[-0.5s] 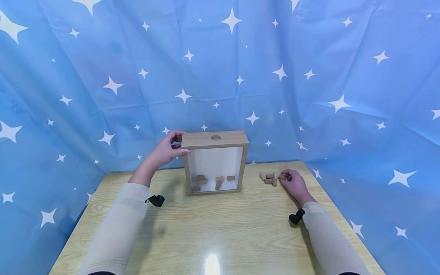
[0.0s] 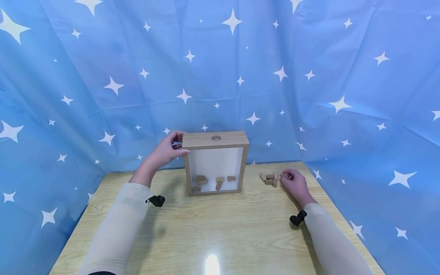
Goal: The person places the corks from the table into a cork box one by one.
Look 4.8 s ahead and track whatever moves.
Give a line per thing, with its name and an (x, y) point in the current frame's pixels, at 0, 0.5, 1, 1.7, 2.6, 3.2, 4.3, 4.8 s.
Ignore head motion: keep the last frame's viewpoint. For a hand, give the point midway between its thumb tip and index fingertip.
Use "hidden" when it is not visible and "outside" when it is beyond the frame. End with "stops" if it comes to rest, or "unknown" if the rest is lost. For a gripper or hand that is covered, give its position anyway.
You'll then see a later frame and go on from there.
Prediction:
tan cork: (283, 176) (279, 165) (272, 153) (262, 138) (241, 131) (226, 132) (217, 137) hidden
right hand: (287, 174) (283, 164) (275, 153) (265, 138) (246, 131) (233, 132) (224, 136) (229, 135)

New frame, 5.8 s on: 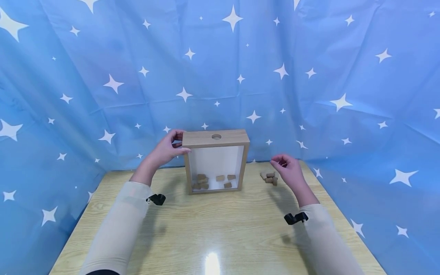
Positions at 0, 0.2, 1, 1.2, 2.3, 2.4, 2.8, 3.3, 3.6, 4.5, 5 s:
tan cork: (275, 181) (275, 181) (275, 181) (275, 181) (277, 182) (278, 181) (274, 176) (269, 170) (266, 165) (257, 146) (246, 141)
right hand: (276, 161) (279, 166) (281, 178) (280, 179) (281, 182) (281, 182) (279, 176) (273, 168) (270, 165) (262, 147) (251, 142)

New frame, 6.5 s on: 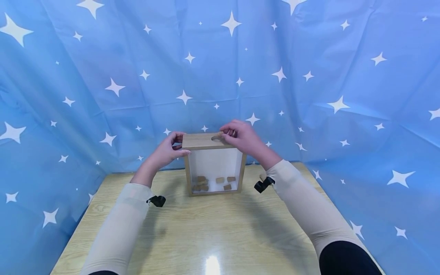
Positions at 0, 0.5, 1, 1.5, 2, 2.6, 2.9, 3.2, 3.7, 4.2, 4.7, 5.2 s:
right hand: (227, 134) (224, 135) (222, 136) (229, 134) (255, 136) (274, 153) (279, 160) (281, 169) (280, 175) (280, 176) (281, 177) (286, 174)

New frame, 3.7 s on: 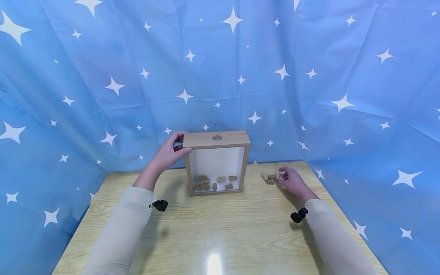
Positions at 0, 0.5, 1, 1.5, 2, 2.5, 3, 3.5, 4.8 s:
pale beige cork: (278, 176) (278, 175) (278, 177) (284, 175) (283, 172) (281, 164) (277, 160) (273, 157) (266, 140)
right hand: (282, 174) (282, 175) (283, 177) (288, 174) (288, 171) (285, 162) (282, 158) (279, 157) (273, 141)

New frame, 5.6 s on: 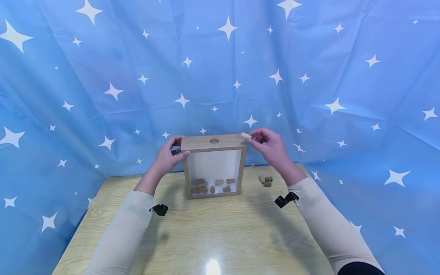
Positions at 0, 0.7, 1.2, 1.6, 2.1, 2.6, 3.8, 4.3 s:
pale beige cork: (246, 136) (229, 134) (220, 136) (216, 139) (214, 140) hidden hidden hidden
right hand: (254, 138) (238, 134) (228, 135) (224, 136) (221, 138) (221, 138) (266, 153) (271, 170)

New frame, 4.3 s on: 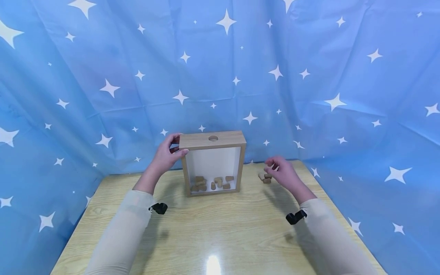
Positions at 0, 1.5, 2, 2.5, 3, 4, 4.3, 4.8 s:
brown cork: (267, 181) (268, 181) (268, 182) (268, 177) (265, 169) (259, 151) (257, 143) (246, 136)
right hand: (270, 167) (273, 181) (274, 184) (274, 178) (270, 171) (265, 153) (263, 145) (252, 137)

